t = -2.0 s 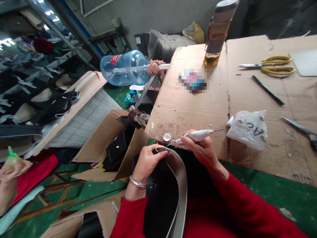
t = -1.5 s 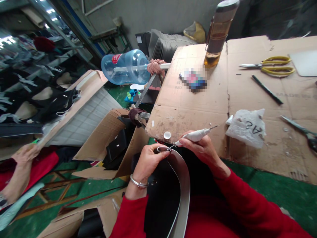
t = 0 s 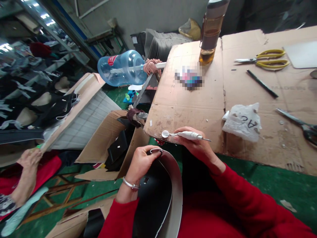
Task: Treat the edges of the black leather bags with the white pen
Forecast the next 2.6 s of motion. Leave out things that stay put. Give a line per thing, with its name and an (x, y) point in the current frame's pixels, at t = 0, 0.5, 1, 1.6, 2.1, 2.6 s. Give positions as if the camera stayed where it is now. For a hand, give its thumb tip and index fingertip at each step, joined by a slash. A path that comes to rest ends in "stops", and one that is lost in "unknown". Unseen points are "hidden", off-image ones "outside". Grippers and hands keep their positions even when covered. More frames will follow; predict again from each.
white edge pen: (188, 136) (196, 138) (194, 140) (190, 159) (206, 147) (209, 136)
black leather bag: (159, 195) (159, 195) (161, 197) (159, 200) (155, 209) (154, 209)
left hand: (163, 152)/(164, 151) (163, 153)/(162, 145) (163, 152)/(163, 144) (158, 153)/(156, 148) (155, 159)/(149, 154) (155, 159)/(151, 154)
right hand: (175, 138)/(175, 136) (180, 146)/(177, 143) (179, 149)/(175, 144) (174, 164)/(167, 157) (184, 144)/(180, 137) (193, 128)/(193, 122)

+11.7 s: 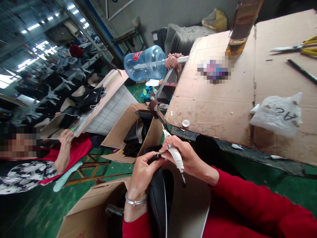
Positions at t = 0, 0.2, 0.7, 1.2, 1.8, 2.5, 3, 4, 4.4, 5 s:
white edge pen: (175, 155) (185, 145) (222, 118) (207, 121) (216, 117) (216, 118) (221, 117) (215, 121) (218, 123) (215, 120)
black leather bag: (176, 198) (177, 195) (192, 173) (194, 165) (194, 164) (197, 166) (199, 167) (194, 169) (196, 169) (200, 170)
left hand: (164, 158)/(165, 158) (165, 155)/(164, 155) (178, 140)/(177, 141) (185, 133)/(183, 132) (188, 133)/(187, 133) (191, 135)/(191, 136) (188, 136)/(187, 138) (183, 135)/(182, 134) (185, 134)/(184, 134) (189, 135)/(186, 135)
right hand: (164, 155)/(165, 151) (174, 147)/(173, 140) (205, 116)/(202, 116) (194, 122)/(195, 122) (202, 120)/(201, 125) (201, 122)/(201, 129) (205, 118)/(204, 125) (198, 123)/(198, 123) (202, 127)/(200, 127) (200, 126)/(199, 129)

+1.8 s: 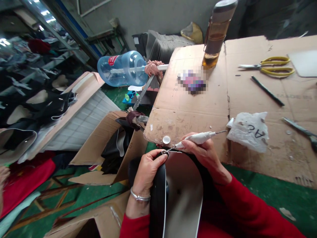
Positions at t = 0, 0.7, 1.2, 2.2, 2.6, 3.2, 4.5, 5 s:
white edge pen: (197, 138) (197, 140) (202, 138) (196, 143) (199, 145) (196, 142) (207, 145) (206, 154)
black leather bag: (176, 195) (180, 200) (181, 200) (176, 202) (178, 202) (183, 205) (161, 222) (125, 237)
left hand: (170, 155)/(169, 153) (172, 158)/(173, 157) (170, 159)/(169, 161) (164, 157)/(163, 155) (166, 157)/(165, 155) (170, 159)/(167, 157) (123, 164)/(121, 158) unknown
right hand: (183, 142)/(182, 146) (181, 144)/(182, 151) (186, 140)/(186, 146) (179, 145)/(179, 143) (182, 150)/(181, 149) (180, 150)/(180, 152) (190, 142)/(186, 133) (191, 149)/(195, 143)

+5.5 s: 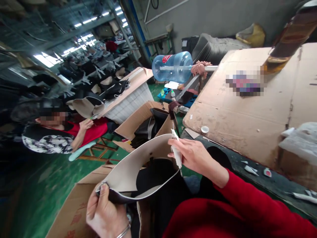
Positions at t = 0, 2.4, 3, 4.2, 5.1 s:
white edge pen: (177, 151) (188, 155) (185, 155) (191, 147) (237, 129)
black leather bag: (144, 172) (177, 202) (164, 200) (183, 187) (196, 176)
left hand: (111, 181)/(109, 180) (131, 206)/(135, 202) (153, 158)/(159, 151) (183, 149)/(184, 149) (201, 145)/(199, 145)
right hand: (170, 154)/(170, 146) (180, 159)/(182, 155) (175, 158)/(178, 155) (184, 145)/(183, 144) (221, 125)/(223, 129)

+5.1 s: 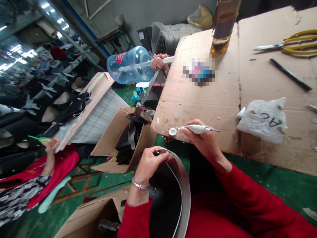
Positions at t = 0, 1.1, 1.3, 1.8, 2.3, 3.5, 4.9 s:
white edge pen: (197, 129) (201, 131) (200, 132) (199, 132) (201, 130) (201, 132) (197, 136)
left hand: (170, 154)/(169, 154) (175, 149)/(174, 147) (175, 149)/(174, 148) (175, 149)/(174, 148) (175, 149)/(174, 149) (169, 150)/(169, 144) (170, 153)/(163, 148)
right hand: (181, 129)/(185, 131) (185, 134)/(186, 140) (185, 135)/(186, 141) (184, 135)/(186, 142) (186, 130)/(187, 132) (184, 134)/(186, 135) (183, 144)/(181, 140)

